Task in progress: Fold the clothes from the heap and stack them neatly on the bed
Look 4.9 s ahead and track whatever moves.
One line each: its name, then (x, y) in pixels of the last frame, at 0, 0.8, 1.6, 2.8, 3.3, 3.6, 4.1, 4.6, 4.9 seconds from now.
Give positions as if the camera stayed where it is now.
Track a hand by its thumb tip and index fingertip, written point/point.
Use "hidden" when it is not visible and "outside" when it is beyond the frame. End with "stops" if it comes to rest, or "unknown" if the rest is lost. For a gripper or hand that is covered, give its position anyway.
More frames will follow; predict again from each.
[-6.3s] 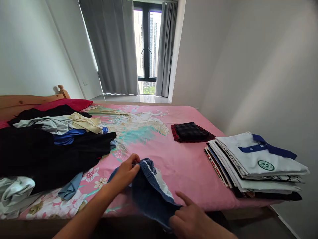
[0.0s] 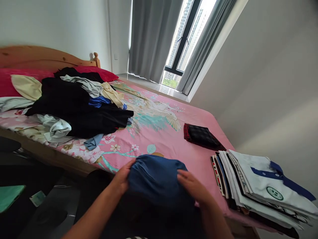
blue denim shorts: (158, 181) (158, 171) (168, 162) (189, 156) (175, 138) (182, 129) (175, 172) (179, 112) (157, 152)
left hand: (139, 160)/(146, 161) (136, 166)/(135, 161) (135, 153)/(145, 144) (158, 103)/(163, 105) (153, 109)/(151, 106) (146, 104)/(139, 105) (147, 94)/(144, 106) (156, 93)/(152, 91) (136, 172)/(143, 167)
right hand: (190, 164)/(186, 165) (137, 204)/(137, 196) (190, 172)/(191, 168) (260, 133)/(246, 130) (226, 129)/(220, 121) (242, 126)/(236, 131) (243, 121)/(230, 125) (225, 117)/(219, 110) (190, 179)/(183, 173)

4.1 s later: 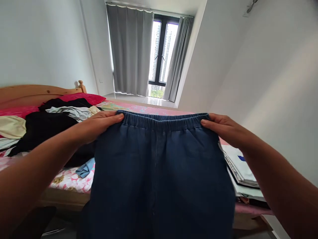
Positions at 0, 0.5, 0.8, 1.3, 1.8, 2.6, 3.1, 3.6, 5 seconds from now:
blue denim shorts: (159, 176) (159, 123) (152, 164) (153, 167) (153, 168) (153, 167) (153, 168) (142, 169) (139, 167)
left hand: (126, 116)/(127, 125) (136, 112)/(133, 111) (134, 189)/(140, 182) (135, 202)/(145, 189) (137, 200)/(147, 190) (147, 209)/(153, 193) (163, 208)/(162, 188) unknown
right hand: (201, 122)/(197, 126) (196, 119)/(191, 115) (188, 183)/(180, 179) (188, 194)/(180, 184) (187, 194)/(181, 186) (187, 191)/(189, 193) (181, 181)/(181, 177) (150, 197)/(142, 190) (149, 196)/(141, 186)

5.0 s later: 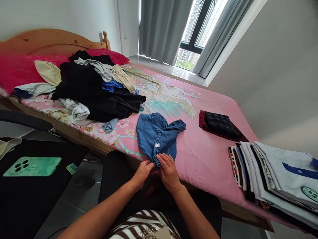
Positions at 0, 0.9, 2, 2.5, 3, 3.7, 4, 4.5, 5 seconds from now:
blue denim shorts: (157, 137) (169, 133) (220, 141) (183, 111) (170, 146) (210, 166) (219, 151) (172, 137) (172, 143)
left hand: (158, 162)/(159, 164) (159, 153)/(160, 150) (173, 152)/(181, 149) (147, 106)/(147, 108) (155, 158)/(151, 158) (173, 168)/(170, 174) (170, 149)/(172, 152) (154, 144)/(149, 149) (166, 155)/(166, 155)
right hand: (163, 166)/(157, 155) (187, 130)/(186, 125) (313, 127)/outside (221, 118)/(219, 111) (200, 156)/(197, 156) unknown

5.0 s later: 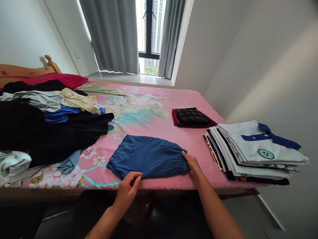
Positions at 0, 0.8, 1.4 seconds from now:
blue denim shorts: (148, 157) (146, 159) (136, 161)
left hand: (140, 176)/(143, 175) (153, 151)/(158, 147) (131, 168)/(135, 167)
right hand: (181, 152)/(181, 155) (172, 141)/(174, 139) (155, 152)/(156, 149)

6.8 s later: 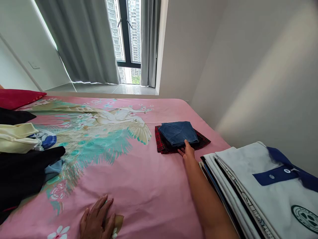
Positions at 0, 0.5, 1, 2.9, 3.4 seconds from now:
blue denim shorts: (178, 133) (178, 133) (177, 133) (160, 158) (160, 158)
black garment: (17, 176) (17, 176) (17, 176) hidden outside
right hand: (185, 140)/(186, 142) (182, 140)/(182, 143) (173, 139)/(173, 141) unknown

